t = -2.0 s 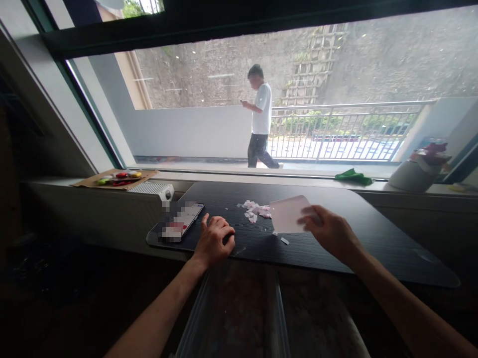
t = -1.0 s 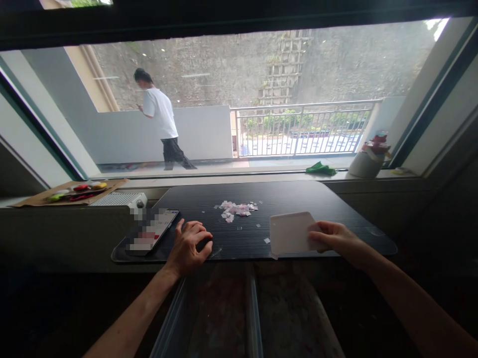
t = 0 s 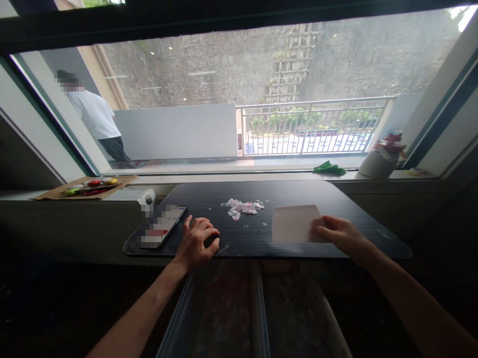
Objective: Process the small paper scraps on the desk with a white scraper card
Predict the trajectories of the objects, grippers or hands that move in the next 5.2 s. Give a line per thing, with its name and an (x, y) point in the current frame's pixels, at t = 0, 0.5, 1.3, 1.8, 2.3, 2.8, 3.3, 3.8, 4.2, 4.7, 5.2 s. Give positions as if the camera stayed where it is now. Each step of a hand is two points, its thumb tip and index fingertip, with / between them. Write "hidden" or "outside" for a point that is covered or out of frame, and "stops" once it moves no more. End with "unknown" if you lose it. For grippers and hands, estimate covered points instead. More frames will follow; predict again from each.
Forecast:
white scraper card: (296, 225) (258, 227) (275, 231) (270, 240) (270, 239) (252, 239) (258, 257) (257, 206) (258, 204) (253, 208) (258, 210)
pile of small paper scraps: (243, 208) (243, 208) (243, 208) (243, 208) (243, 208) (243, 208) (243, 208) (243, 208) (234, 209) (231, 209) (234, 212)
right hand: (310, 226)/(308, 225) (270, 235)/(273, 237) (287, 238)/(288, 235) (279, 249)/(280, 243) (278, 246)/(279, 242) (262, 243)/(262, 238) (275, 251)/(275, 253) (268, 214)/(267, 212) (268, 211)/(267, 210) (265, 214)/(265, 214) (271, 215)/(271, 216)

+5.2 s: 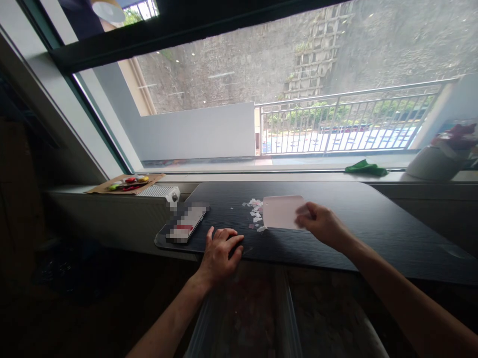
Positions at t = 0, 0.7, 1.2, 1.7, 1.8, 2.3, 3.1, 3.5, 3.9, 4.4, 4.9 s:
white scraper card: (284, 212) (286, 221) (308, 216) (312, 219) (308, 221) (335, 223) (320, 236) (328, 240) (324, 240) (311, 232) (319, 238)
right hand: (299, 218)/(299, 218) (305, 226)/(310, 230) (322, 224)/(326, 226) (335, 226)/(341, 229) (326, 228)/(332, 232) (351, 231)/(350, 228) (335, 244)/(332, 240) (343, 246)/(339, 242) (337, 245)/(335, 240) (328, 238)/(326, 232) (336, 242)/(331, 237)

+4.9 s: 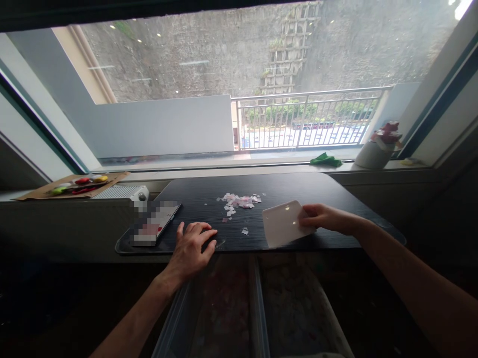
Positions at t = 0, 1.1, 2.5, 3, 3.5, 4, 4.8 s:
white scraper card: (285, 224) (271, 216) (293, 227) (278, 213) (268, 220) (258, 232) (253, 227)
left hand: (214, 239)/(218, 234) (236, 246)/(243, 235) (217, 235)/(221, 231) (218, 236)/(222, 233) (214, 244)/(219, 237) (213, 245)/(218, 237) (213, 247)/(220, 241)
right hand: (298, 225)/(295, 221) (287, 220)/(292, 222) (306, 231)/(303, 229) (291, 219)/(294, 217) (279, 224)/(280, 223) (270, 236)/(269, 232) (264, 230)/(264, 228)

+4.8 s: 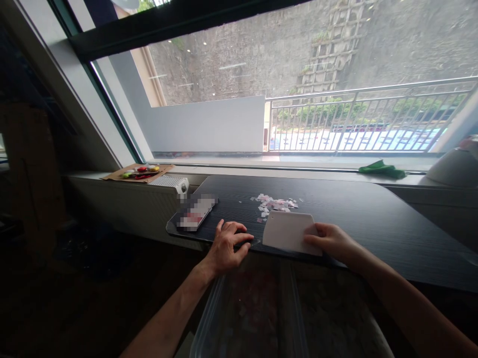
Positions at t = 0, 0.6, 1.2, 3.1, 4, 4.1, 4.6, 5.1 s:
white scraper card: (289, 233) (287, 264) (316, 217) (350, 224) (316, 216) (317, 214) (319, 223) (307, 235)
left hand: (246, 244)/(253, 240) (246, 245)/(253, 240) (246, 245)/(253, 239) (274, 229)/(281, 224) (265, 231)/(269, 229) (268, 231)/(272, 226) (275, 235)/(281, 227) (243, 224)/(249, 220)
right hand: (303, 238)/(302, 236) (315, 266)/(314, 273) (328, 230)/(330, 229) (366, 238)/(361, 236) (329, 225)/(330, 227) (331, 224)/(330, 225) (334, 232)/(336, 235) (326, 240)/(325, 240)

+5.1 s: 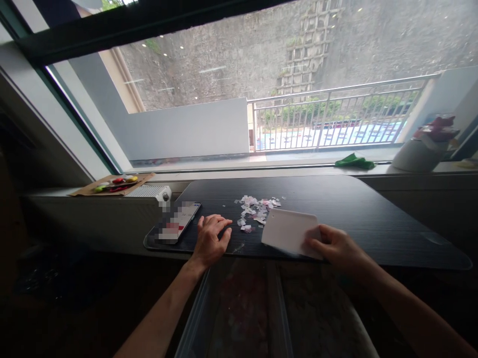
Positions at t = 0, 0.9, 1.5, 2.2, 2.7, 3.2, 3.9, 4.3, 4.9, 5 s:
white scraper card: (291, 233) (287, 235) (293, 230) (287, 232) (281, 236) (277, 242) (282, 217) (280, 211) (289, 215) (287, 213)
left hand: (228, 229)/(233, 224) (227, 230)/(234, 224) (228, 230)/(234, 224) (228, 231)/(235, 225) (228, 231)/(235, 225) (228, 232)/(235, 225) (231, 233)/(237, 231) (232, 235)/(238, 232) (253, 241)/(260, 239) (250, 241)/(257, 239)
right hand: (308, 236)/(307, 236) (301, 241)/(300, 241) (308, 237)/(308, 239) (303, 239)/(304, 239) (295, 241)/(294, 240) (292, 246)/(291, 245) (295, 226)/(296, 227) (293, 221)/(298, 224) (303, 223)/(307, 226) (301, 222)/(305, 225)

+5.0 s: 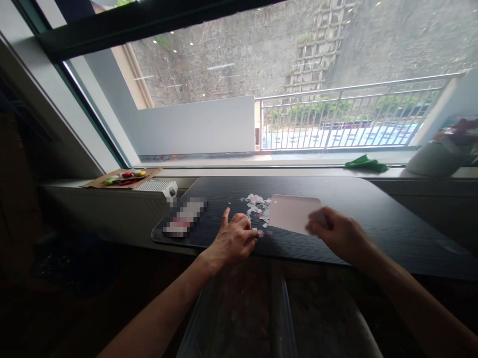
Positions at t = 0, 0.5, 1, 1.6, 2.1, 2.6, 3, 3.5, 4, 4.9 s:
white scraper card: (295, 214) (323, 224) (347, 221) (334, 241) (338, 241) (294, 233) (287, 216) (280, 208) (331, 228) (320, 229)
left hand: (256, 240)/(263, 238) (245, 232)/(252, 231) (235, 229)/(239, 227) stops
right hand: (309, 223)/(313, 227) (338, 232)/(343, 234) (365, 231)/(366, 233) (350, 249)/(347, 246) (355, 248)/(347, 244) (311, 238)/(313, 237) (300, 224)/(304, 227) (294, 214)/(295, 216) (351, 237)/(357, 241) (341, 241)/(349, 246)

